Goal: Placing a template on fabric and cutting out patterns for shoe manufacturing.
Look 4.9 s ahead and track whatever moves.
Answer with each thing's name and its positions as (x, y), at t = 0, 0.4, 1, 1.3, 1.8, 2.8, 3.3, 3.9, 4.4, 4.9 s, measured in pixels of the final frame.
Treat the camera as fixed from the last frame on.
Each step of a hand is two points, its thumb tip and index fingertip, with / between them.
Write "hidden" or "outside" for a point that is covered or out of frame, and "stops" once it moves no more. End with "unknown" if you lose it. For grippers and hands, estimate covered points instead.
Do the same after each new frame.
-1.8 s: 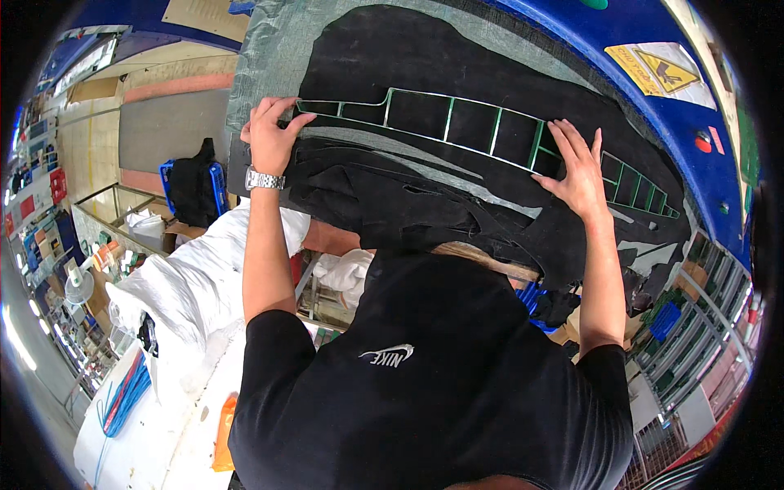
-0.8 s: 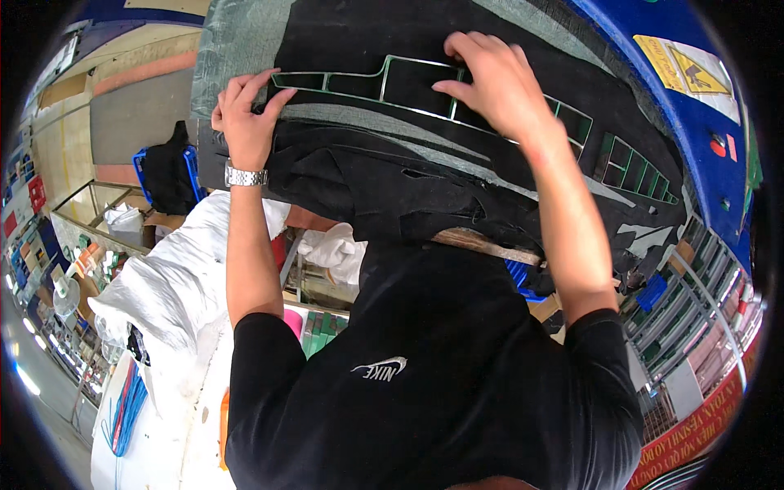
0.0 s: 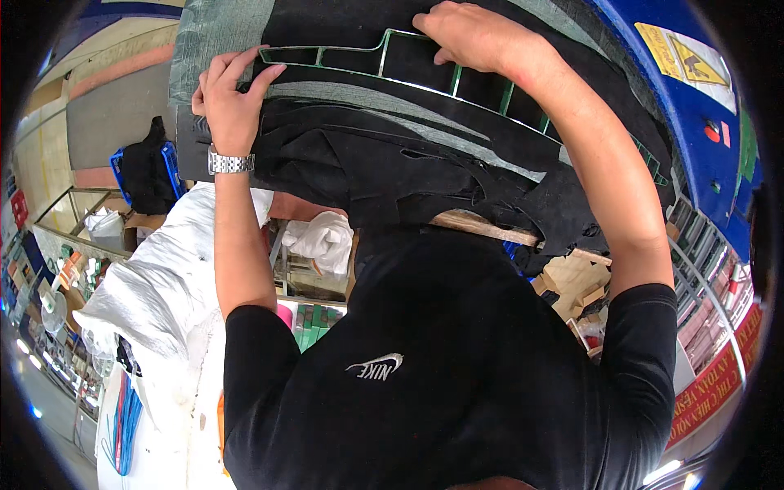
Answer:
green ladder-shaped cutting die: (435, 67) (427, 65) (429, 65) (426, 66) (435, 64) (500, 82) stops
green ladder-shaped cutting die: (652, 167) (652, 167) (652, 167) (652, 167) (652, 167) (637, 163) stops
left hand: (275, 71)/(259, 50) (276, 70)/(259, 50) (276, 69)/(261, 49) (274, 71)/(260, 50) (273, 70)/(252, 44) (564, 152)/(539, 118) (551, 155)/(522, 122) (543, 151)/(516, 120) (536, 145)/(511, 115) (530, 147)/(510, 116)
right hand: (438, 62)/(436, 35) (444, 67)/(439, 39) (448, 65)/(441, 37) (445, 63)/(436, 38) (543, 57)/(540, 27) (639, 166)/(656, 163) (632, 165)/(651, 163) (630, 165)/(650, 161) (635, 168)/(646, 162) (637, 168)/(649, 162)

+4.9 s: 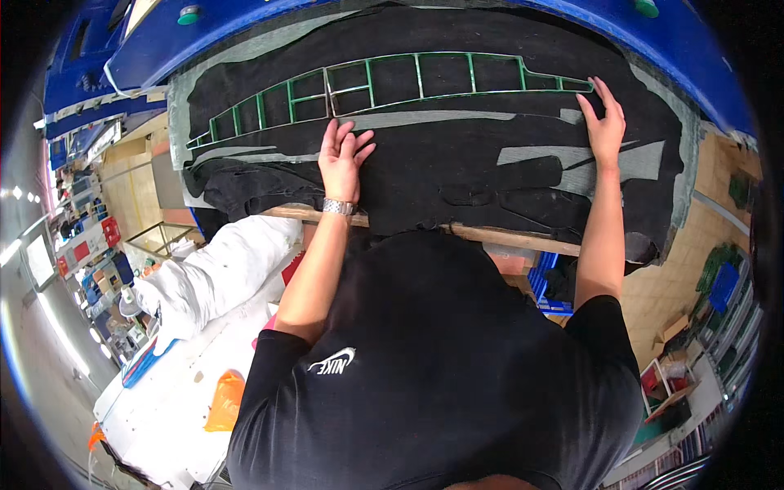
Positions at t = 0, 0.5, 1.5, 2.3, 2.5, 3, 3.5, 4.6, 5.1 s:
right hand: (581, 96)/(595, 79) (574, 93)/(588, 80) (571, 88)/(584, 73) (572, 88)/(584, 72) (573, 89)/(585, 74) (620, 104)/(629, 92) (615, 162)/(639, 152) (566, 87)/(581, 72) (573, 107)/(587, 92)

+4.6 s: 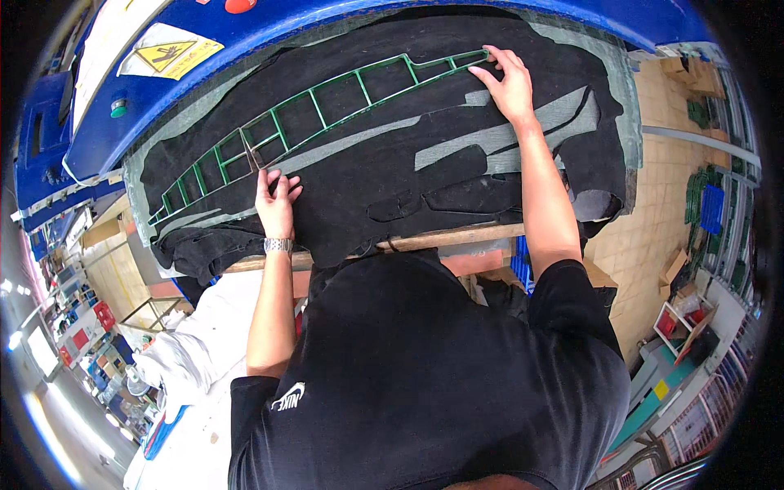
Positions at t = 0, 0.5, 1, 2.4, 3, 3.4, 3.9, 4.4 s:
green ladder-shaped cutting die: (349, 94) (352, 100) (353, 104) (354, 90) (308, 57) hidden hidden hidden
large black fabric sheet: (365, 152) (365, 152) (365, 152) (365, 152) (334, 106) (315, 92) (284, 89) (296, 89)
grey-green sliding cutting board: (361, 137) (361, 137) (361, 137) (361, 137) (332, 93) (299, 82) (261, 85) (281, 82)
left hand: (283, 177)/(264, 168) (279, 178)/(259, 167) (279, 178)/(260, 167) (294, 177)/(271, 162) (318, 189)/(305, 173) (322, 148)/(309, 135) (315, 135)/(300, 116) (309, 136)/(298, 119)
right hand: (472, 70)/(484, 49) (484, 87)/(494, 68) (489, 95)/(498, 71) (504, 83)/(511, 68) outside outside (449, 106)/(452, 87) (449, 109)/(450, 92)

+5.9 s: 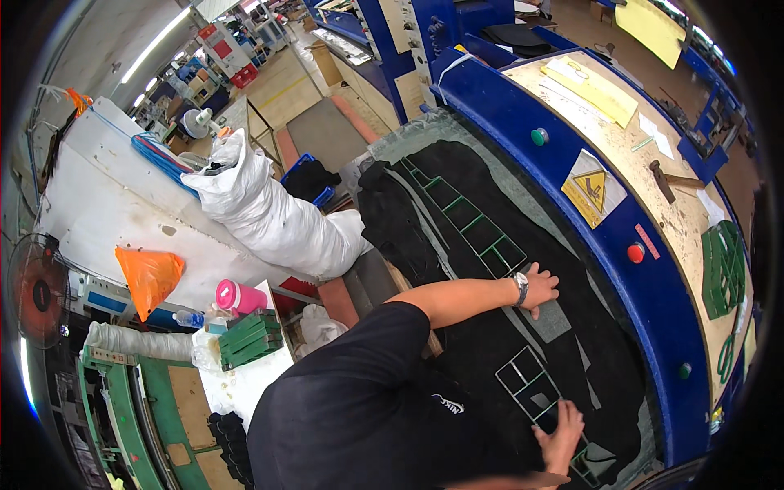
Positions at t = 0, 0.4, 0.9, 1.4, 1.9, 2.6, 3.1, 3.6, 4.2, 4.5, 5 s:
green ladder-shaped cutting die: (466, 216) (466, 216) (466, 216) (466, 216) (466, 216) (464, 211) (477, 204) (482, 199) (487, 204) stops
green ladder-shaped cutting die: (543, 404) (536, 403) (522, 411) (515, 383) stops
long tapered black fabric piece: (566, 361) (566, 361) (568, 377) (594, 361) (513, 301) (459, 310) (459, 310) (459, 310) (418, 286) (385, 300) (476, 331)
long tapered black fabric piece: hidden hidden hidden hidden hidden hidden (480, 234) (476, 235) (383, 260) (382, 277) (480, 320)
left hand: (536, 315)/(550, 297) (530, 301)/(537, 298) (559, 348)/(555, 327) (595, 339)/(604, 330) (496, 258)/(499, 251) (413, 253)/(417, 252) (481, 230)/(487, 237) (458, 223)/(455, 230) (373, 257)/(397, 252) (349, 265)/(371, 260) (413, 309)/(417, 307)
right hand: (538, 434)/(564, 401) (529, 430)/(551, 395) (511, 429)/(532, 395) (547, 398)/(580, 376) (536, 353)/(538, 349) (508, 256)/(522, 232) (505, 227)/(507, 215) (504, 221)/(509, 211) (401, 260)/(390, 230) (435, 309)/(435, 312) (561, 327)/(561, 334)

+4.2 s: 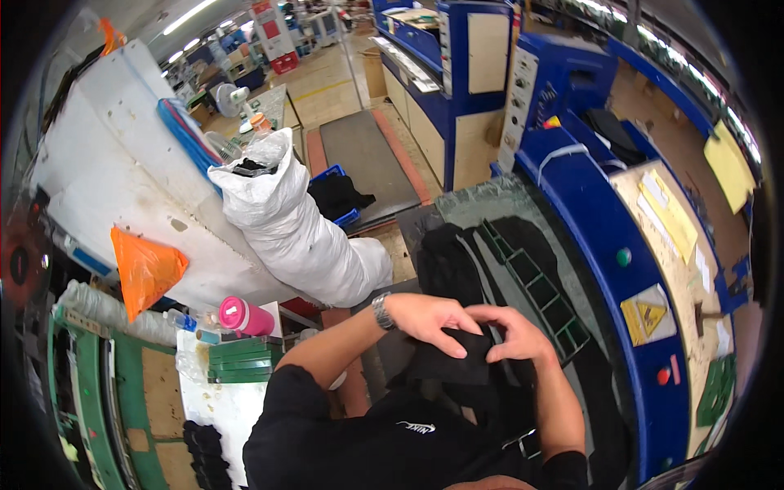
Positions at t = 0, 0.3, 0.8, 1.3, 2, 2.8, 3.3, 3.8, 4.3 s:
long tapered black fabric piece: (463, 361) (425, 369) (491, 399) (487, 393) (560, 402) (468, 363) (310, 446) (302, 477) (315, 470)
long tapered black fabric piece: (463, 355) (454, 368) (511, 400) (503, 392) (580, 405) (451, 393) (295, 469) outside (296, 486)
left hand: (460, 356)/(480, 350) (429, 358)/(449, 352) (453, 384)/(457, 381) (439, 371)/(435, 366) (537, 418)/(554, 401) (400, 444)/(405, 429) (340, 488)/(340, 484) outside/(342, 489) outside
right hand: (485, 362)/(468, 317) (493, 402)/(489, 402) (575, 412)/(573, 417) (573, 404)/(581, 408) (643, 400)/(647, 392) (550, 262)/(550, 259) (223, 418)/(222, 414) (234, 488)/(233, 487) (268, 488)/(261, 473)

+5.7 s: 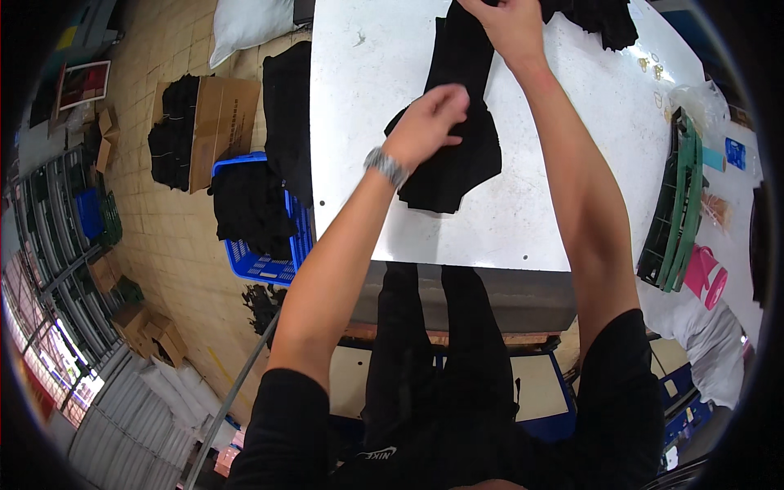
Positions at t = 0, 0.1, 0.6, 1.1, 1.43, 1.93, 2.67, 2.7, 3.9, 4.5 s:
stack of black cut fabric pieces: (456, 137) (443, 140) (443, 142) (448, 140) (453, 143) (453, 152) (441, 159) (445, 159) (427, 165) (590, 208)
left hand: (449, 91)/(453, 101) (403, 58)/(449, 84) (396, 82)/(383, 85) (409, 136)/(394, 129) (423, 136)/(409, 118) (436, 158)/(432, 149) (446, 162)/(415, 143) (449, 163)/(417, 141) (433, 173)/(414, 153) (591, 232)/(584, 202)
right hand: (457, 0)/outside (451, 25)/outside (439, 255)/(436, 238) (482, 156)/(490, 160) (488, 144)/(496, 145) (453, 161)/(452, 157) (455, 168)/(457, 146) (457, 168)/(460, 146) (633, 95)/(636, 95) (602, 229)/(598, 212)

